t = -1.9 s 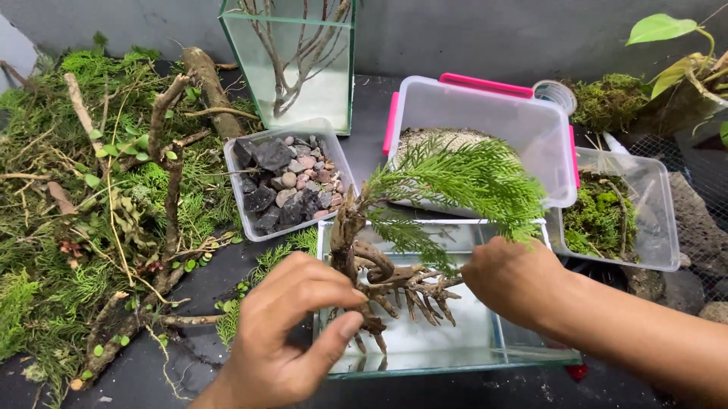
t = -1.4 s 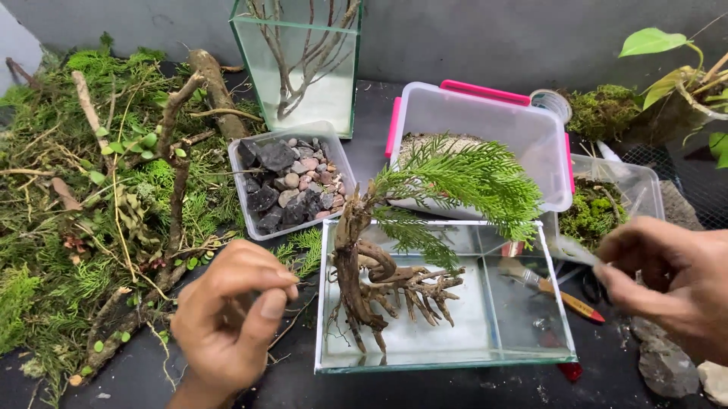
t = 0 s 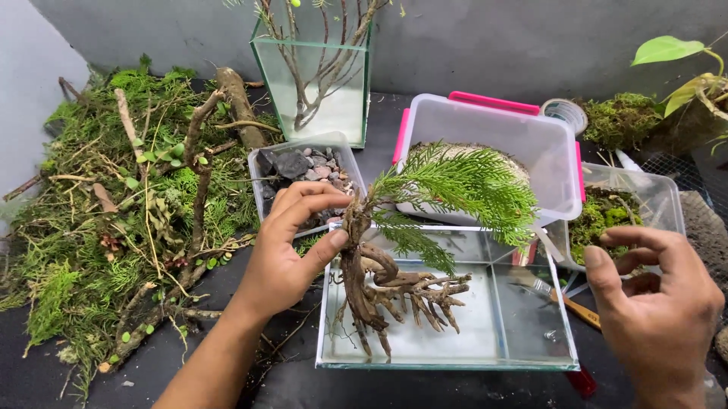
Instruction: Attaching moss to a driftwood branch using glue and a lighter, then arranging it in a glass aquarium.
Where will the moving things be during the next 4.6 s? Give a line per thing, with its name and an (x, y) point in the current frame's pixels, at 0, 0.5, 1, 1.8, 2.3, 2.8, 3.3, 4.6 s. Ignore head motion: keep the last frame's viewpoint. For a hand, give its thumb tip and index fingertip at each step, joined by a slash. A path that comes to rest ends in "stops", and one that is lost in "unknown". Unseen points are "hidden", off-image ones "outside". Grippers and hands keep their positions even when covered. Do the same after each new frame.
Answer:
left hand: (342, 235)/(349, 204) (350, 242)/(354, 223) (330, 234)/(344, 211) (337, 243)/(349, 222) (324, 235)/(333, 207) (227, 212)/(234, 196) (280, 201)/(269, 174) (243, 210)/(234, 201)
right hand: (590, 246)/(612, 235) (594, 249)/(592, 243) (569, 254)/(567, 238) (523, 238)/(530, 241) (528, 229)/(531, 233) (542, 219)/(541, 219) (545, 223)/(544, 222) (550, 224)/(546, 229)

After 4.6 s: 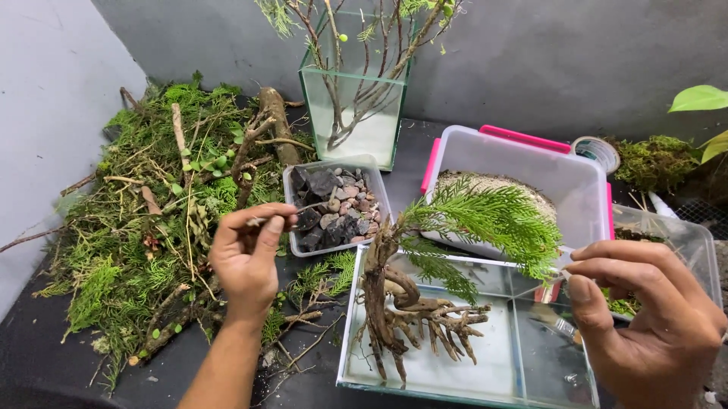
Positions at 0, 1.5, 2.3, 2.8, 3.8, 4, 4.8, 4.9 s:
thin pale twig with rootlets: hidden hidden hidden hidden (227, 75) (152, 93) (414, 260) (411, 259)
left hand: (279, 224)/(273, 215) (304, 215)/(302, 198) (305, 217)/(300, 201) (233, 112)/(234, 104) (229, 106)/(226, 104) (178, 129)/(185, 133) (411, 295)/(403, 275) (416, 299)/(407, 282)
right hand: (578, 267)/(574, 270) (598, 266)/(591, 257) (608, 274)/(604, 260) (600, 260)/(603, 246) (615, 262)/(614, 250) (620, 271)/(621, 255) (538, 315)/(541, 301) (526, 321)/(529, 308)

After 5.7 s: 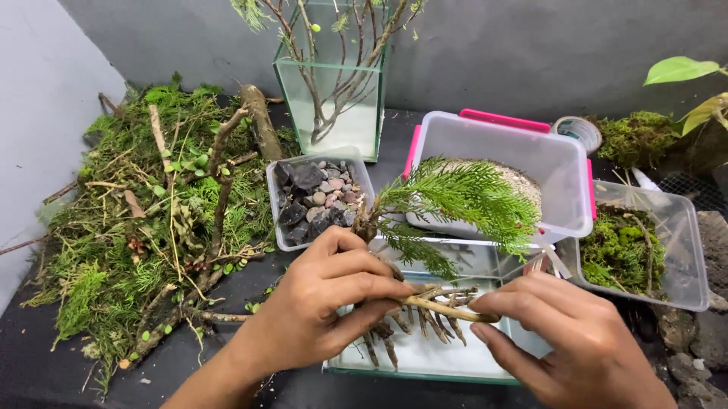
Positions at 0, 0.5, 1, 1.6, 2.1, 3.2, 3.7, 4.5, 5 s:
thin pale twig with rootlets: (430, 306) (459, 324) (461, 304) (446, 322) (432, 303) (466, 304) (464, 305) (465, 303) (438, 296)
left hand: (396, 302)/(410, 288) (378, 294)/(384, 275) (312, 259)/(317, 243) (326, 280)/(333, 258) (338, 358)/(370, 290) (336, 357)/(368, 288) (335, 358)/(368, 290) (332, 366)/(368, 294) (360, 296)/(373, 267)
right hand: (476, 332)/(476, 310) (506, 350)/(508, 335) (509, 330)/(515, 325) (489, 332)/(498, 332) (476, 319)/(475, 308) (516, 316)/(516, 305) (515, 317)/(514, 304) (516, 317)/(514, 304) (500, 290)/(498, 281)

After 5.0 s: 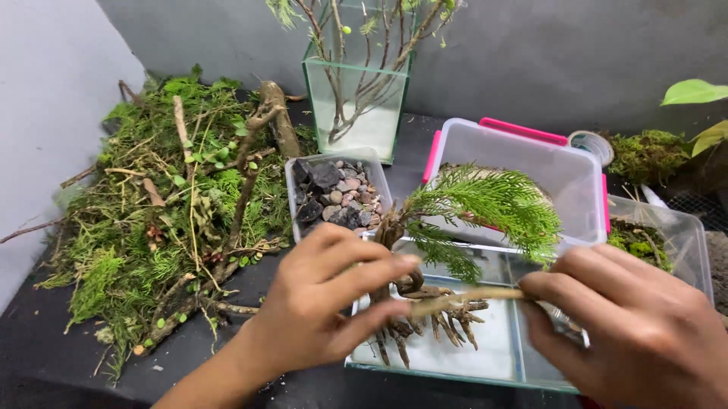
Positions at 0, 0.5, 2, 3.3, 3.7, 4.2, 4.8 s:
pale forked branch with round green leaves: (188, 155) (188, 155) (130, 60) (146, 81) (129, 55) (141, 53) (151, 56)
left hand: (391, 292)/(406, 264) (300, 236)/(301, 222) (98, 28)/(83, 14) (116, 45)/(116, 42) (75, 14)/(69, 6) (126, 31)/(100, 24) (168, 54)/(140, 58)
right hand: (523, 295)/(522, 286) (435, 272)/(449, 228) (632, 267)/(620, 243) (605, 269)/(599, 243) (598, 270)/(594, 241) (587, 274)/(586, 248) (279, 248)/(232, 188)

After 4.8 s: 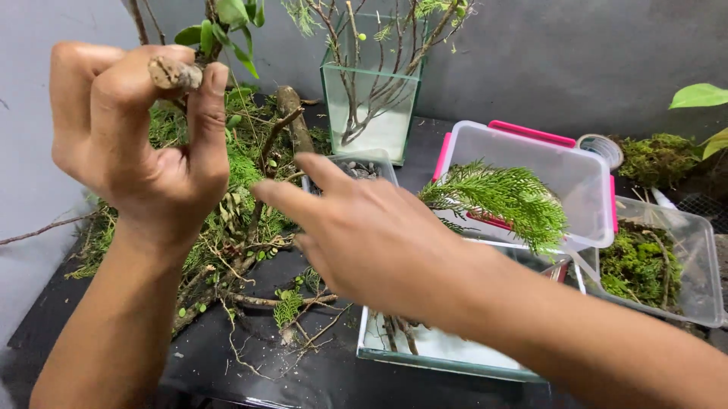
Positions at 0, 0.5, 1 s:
pale forked branch with round green leaves: (196, 62) (162, 28) (133, 25)
left hand: (208, 61)/(185, 64) outside/(132, 37) outside/(85, 5)
right hand: (299, 239)/(256, 183) (237, 205)/(253, 199) (263, 178)/(232, 135)

